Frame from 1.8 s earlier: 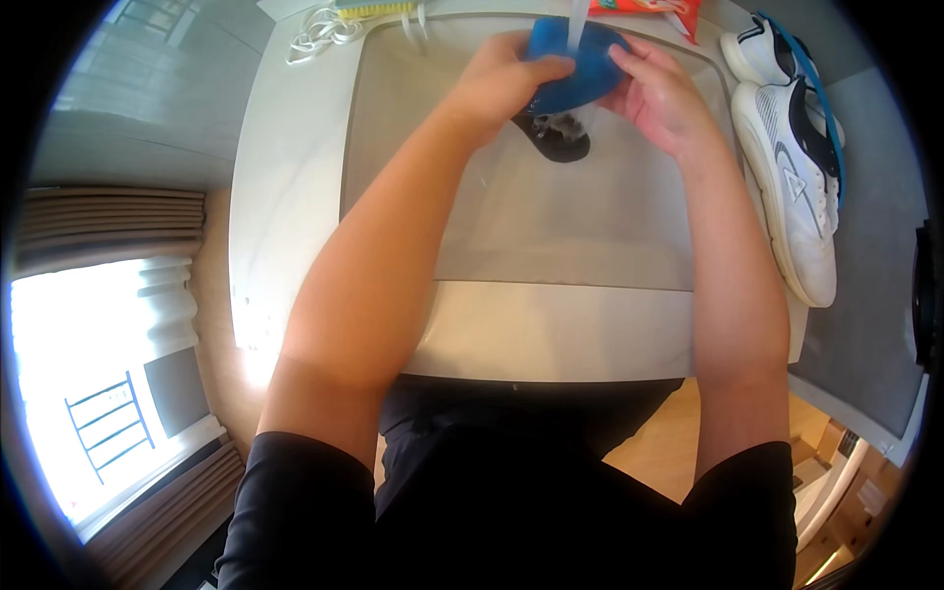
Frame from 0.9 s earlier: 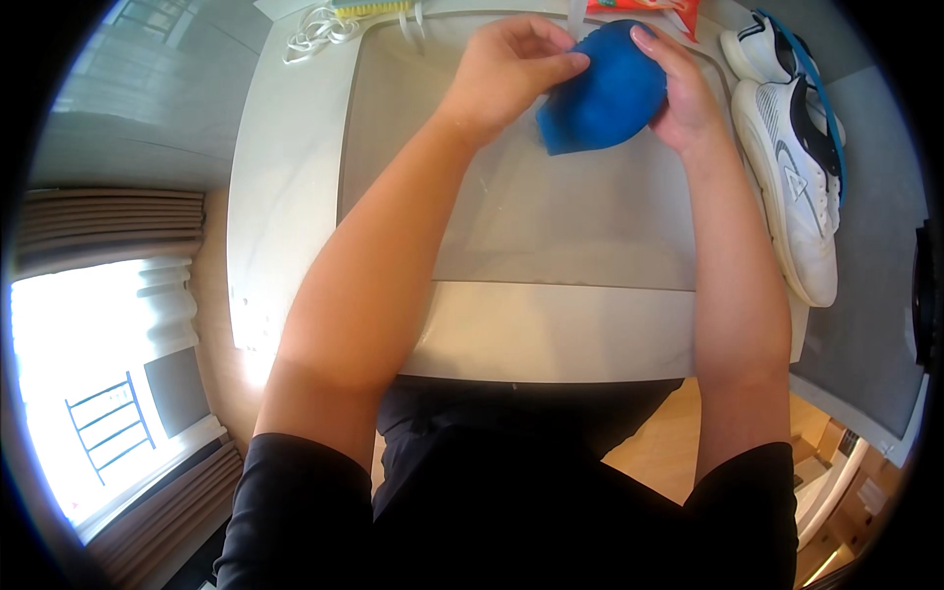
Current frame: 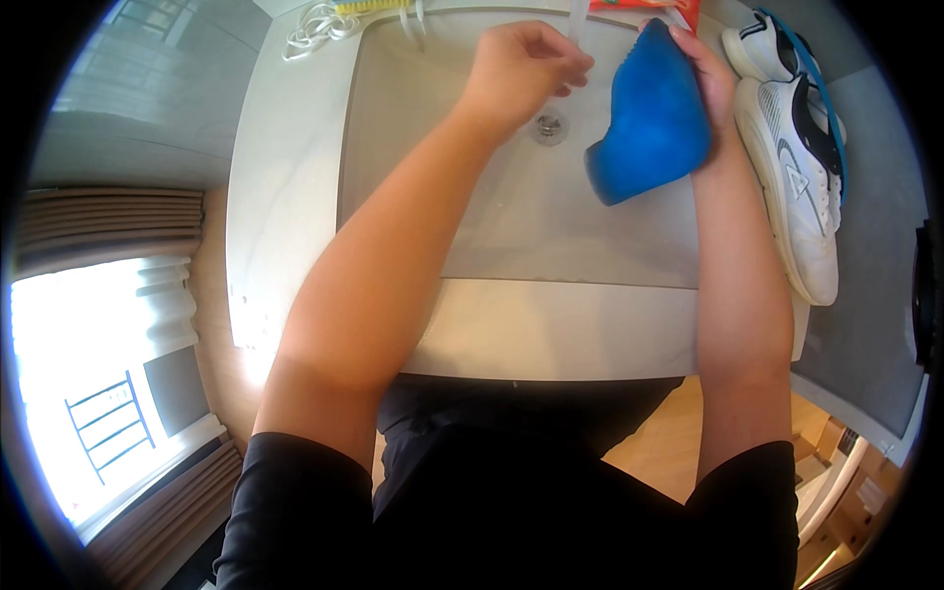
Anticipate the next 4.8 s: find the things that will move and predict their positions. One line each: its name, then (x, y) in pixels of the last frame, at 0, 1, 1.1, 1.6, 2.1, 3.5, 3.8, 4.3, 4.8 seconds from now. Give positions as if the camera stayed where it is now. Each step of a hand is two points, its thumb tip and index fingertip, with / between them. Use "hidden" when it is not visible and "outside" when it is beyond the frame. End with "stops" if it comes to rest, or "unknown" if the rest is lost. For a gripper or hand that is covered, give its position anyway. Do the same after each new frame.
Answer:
blue shoe insole: (649, 130) (634, 113) (631, 114) (623, 112) (630, 115) (631, 124) (617, 169) (597, 165) (611, 103)
left hand: (577, 55)/(578, 65) (583, 44)/(594, 48) (584, 42)/(592, 45) (584, 40)/(584, 49) (565, 26)/(575, 43) (602, 58)/(612, 69) (617, 79)/(628, 86) (621, 99)/(636, 99) (547, 36)/(573, 59)
right hand: (678, 33)/(641, 26) (658, 29)/(633, 32) (658, 27)/(636, 32) (650, 29)/(627, 35) (657, 29)/(633, 35) (657, 36)/(630, 34) (678, 56)/(642, 53) (676, 66)/(655, 61) (683, 24)/(659, 14)

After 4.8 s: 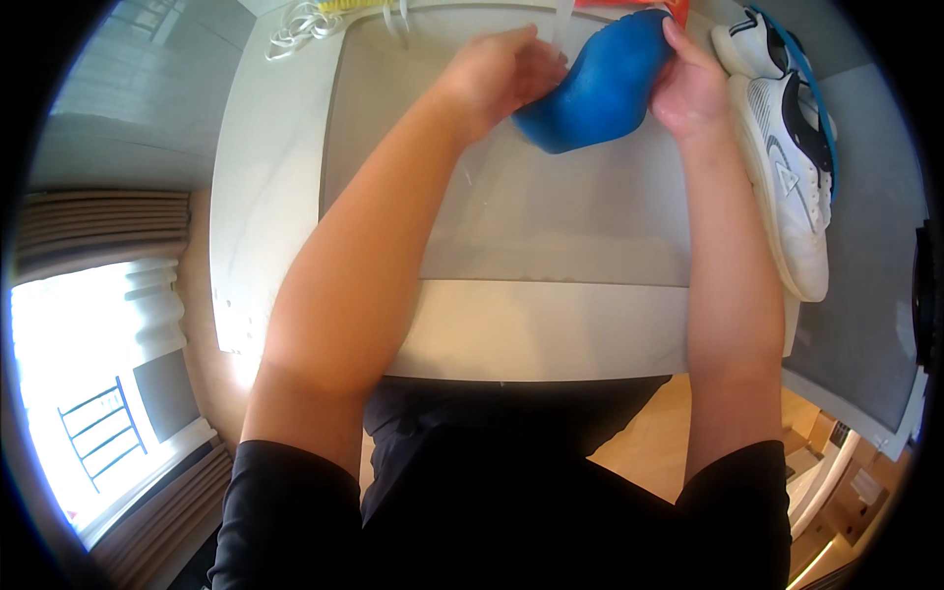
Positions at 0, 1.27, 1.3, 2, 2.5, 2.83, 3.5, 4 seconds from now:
blue shoe insole: (597, 100) (580, 88) (581, 89) (543, 138) (578, 126) (589, 130) (584, 125) (581, 130)
left hand: (532, 33)/(559, 56) (522, 43)/(532, 36) (520, 43)/(532, 35) (538, 33)/(544, 43) (549, 36)/(548, 39) (553, 39)/(557, 53) (553, 45)/(554, 42) (565, 58)/(556, 57)
right hand: (671, 21)/(648, 11) (658, 34)/(657, 39) (651, 33)/(649, 42) (562, 135)/(583, 135) (553, 49)/(559, 82) (563, 49)/(555, 66) (569, 49)/(568, 67) (572, 44)/(573, 54)

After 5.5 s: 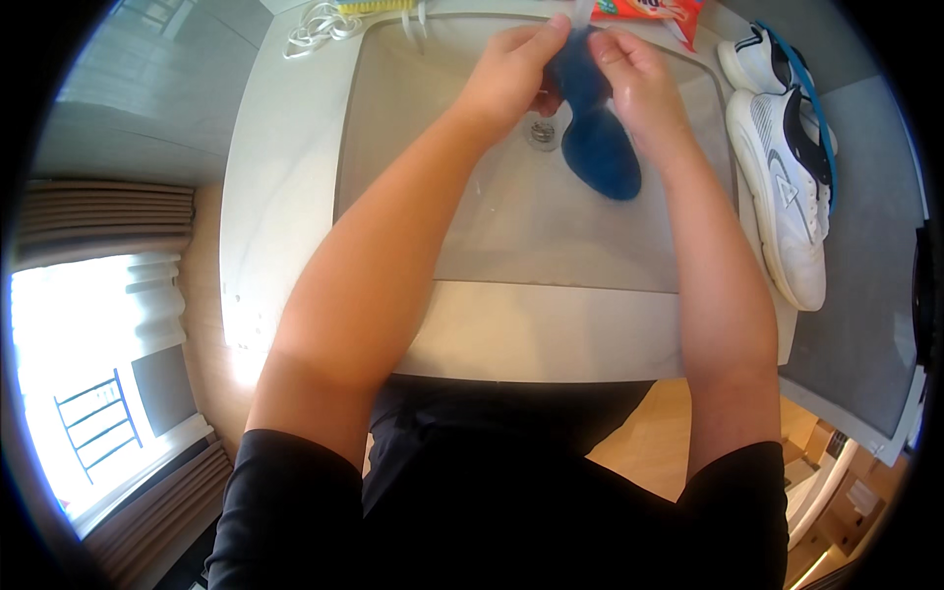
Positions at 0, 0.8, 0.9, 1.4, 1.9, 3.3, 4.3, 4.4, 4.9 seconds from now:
blue shoe insole: (590, 112) (588, 85) (586, 82) (568, 98) (566, 92) (568, 97) (576, 86) stops
left hand: (566, 24)/(569, 74) (575, 36)/(564, 89) (577, 37)/(566, 85) (566, 36)/(574, 73) (556, 25)/(562, 48) (567, 49)/(566, 62) (576, 50)/(569, 62) (573, 49)/(568, 57) (582, 67)/(571, 62)
right hand: (593, 41)/(577, 43) (601, 31)/(572, 52) (593, 34)/(571, 55) (585, 41)/(567, 65) (585, 47)/(575, 82) (578, 60)/(564, 70) (586, 55)/(578, 53) (584, 55)/(577, 54) (582, 71)/(574, 66)

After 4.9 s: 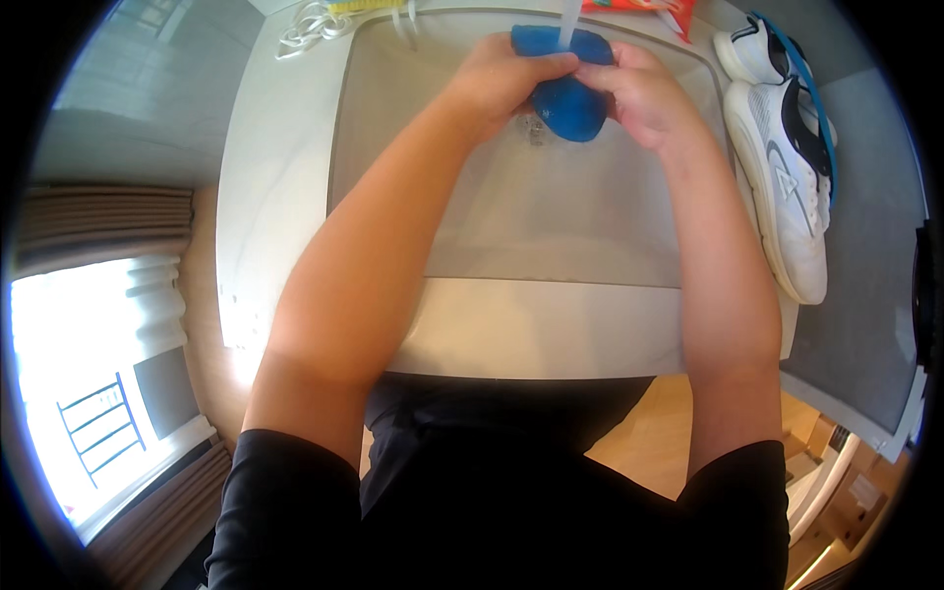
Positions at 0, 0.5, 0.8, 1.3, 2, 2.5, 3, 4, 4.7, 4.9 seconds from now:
blue shoe insole: (565, 77) (554, 61) (562, 48) (544, 44) (544, 38) (545, 39) (542, 35) (542, 38) (567, 52) (593, 62)
left hand: (574, 59)/(564, 55) (557, 40)/(546, 38) (574, 51)/(574, 54) (550, 29)/(554, 33) (561, 37)/(567, 38) (559, 41)/(565, 44) (567, 40)/(566, 61) (559, 34)/(561, 53) (578, 56)/(569, 64) (595, 75)/(595, 74)
right hand: (575, 64)/(567, 59) (567, 75)/(556, 67) (574, 61)/(562, 52) (571, 73)/(566, 75) (583, 64)/(568, 66) (570, 70)/(557, 64) (558, 71)/(557, 63) (569, 64)/(559, 69) (599, 31)/(582, 44) (623, 24)/(602, 33)

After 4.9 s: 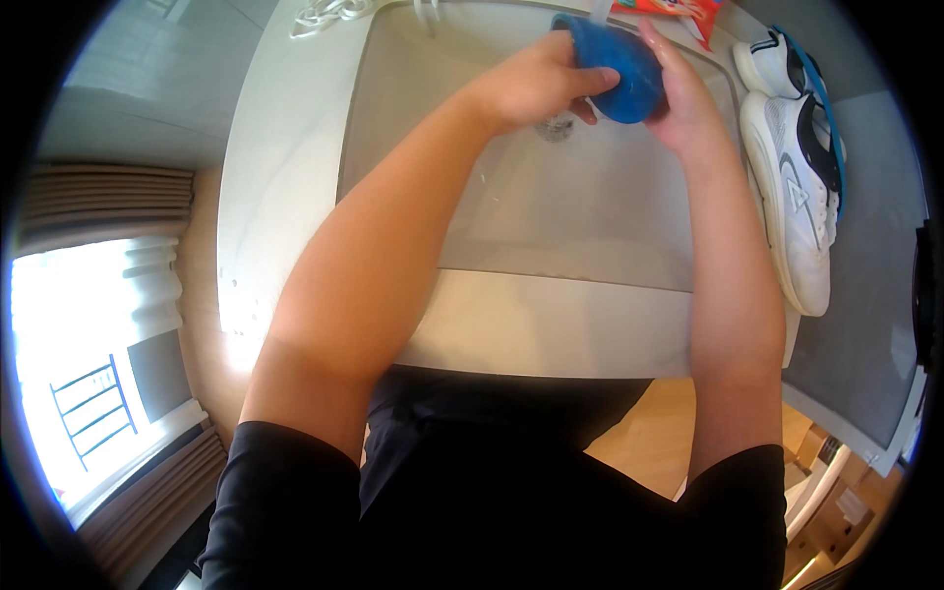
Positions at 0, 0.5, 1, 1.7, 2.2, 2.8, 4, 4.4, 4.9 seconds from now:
blue shoe insole: (614, 62) (578, 81) (607, 87) (598, 103) (587, 104) (604, 111) (580, 110) (577, 107) (578, 118)
left hand: (617, 75)/(615, 74) (574, 28)/(551, 37) (576, 50)/(578, 57) (583, 41)/(583, 51) (573, 27)/(562, 41) (594, 40)/(599, 50) (583, 39)/(599, 24) (589, 31)/(598, 26) (579, 17)/(575, 35)
right hand: (646, 26)/(624, 34) (612, 52)/(599, 46) (615, 45)/(609, 49) (613, 33)/(597, 46) (600, 56)/(590, 70) (609, 44)/(593, 46) (626, 36)/(607, 53) (619, 35)/(599, 57) (593, 52)/(590, 69)

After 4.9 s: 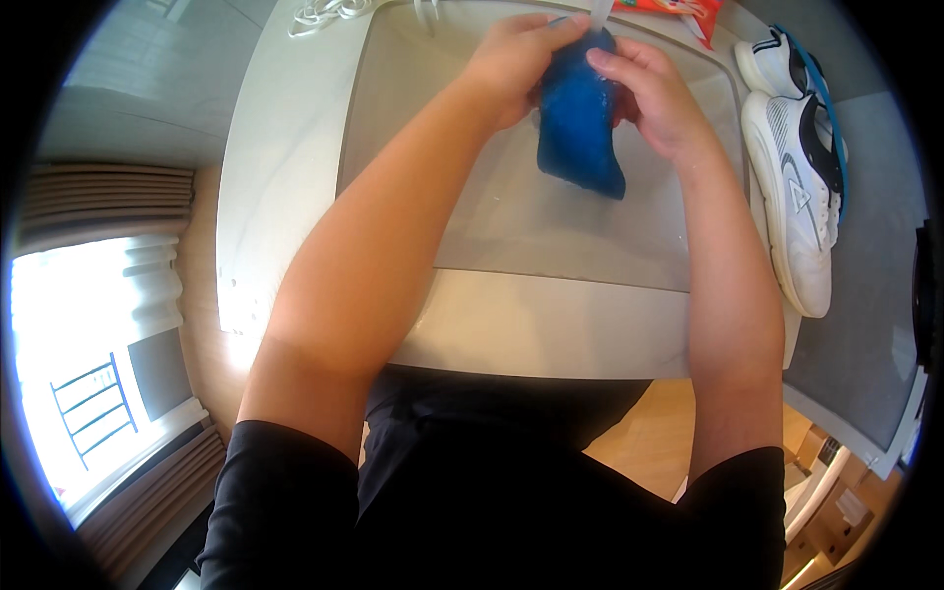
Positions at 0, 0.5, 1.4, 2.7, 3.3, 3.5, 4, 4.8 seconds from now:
blue shoe insole: (578, 118) (592, 125) (568, 131) (561, 115) (564, 97) (582, 95) (573, 101) (595, 90)
left hand: (579, 16)/(576, 34) (601, 40)/(588, 64) (585, 24)/(598, 52) (564, 12)/(580, 35) (559, 9)/(579, 38) (590, 31)/(590, 42) (576, 21)/(578, 44) (595, 39)/(594, 52)
right hand: (593, 51)/(591, 68) (613, 34)/(593, 53) (601, 30)/(573, 49) (583, 45)/(575, 60) (583, 52)/(573, 65) (610, 35)/(594, 44) (584, 47)/(576, 67) (620, 32)/(599, 40)

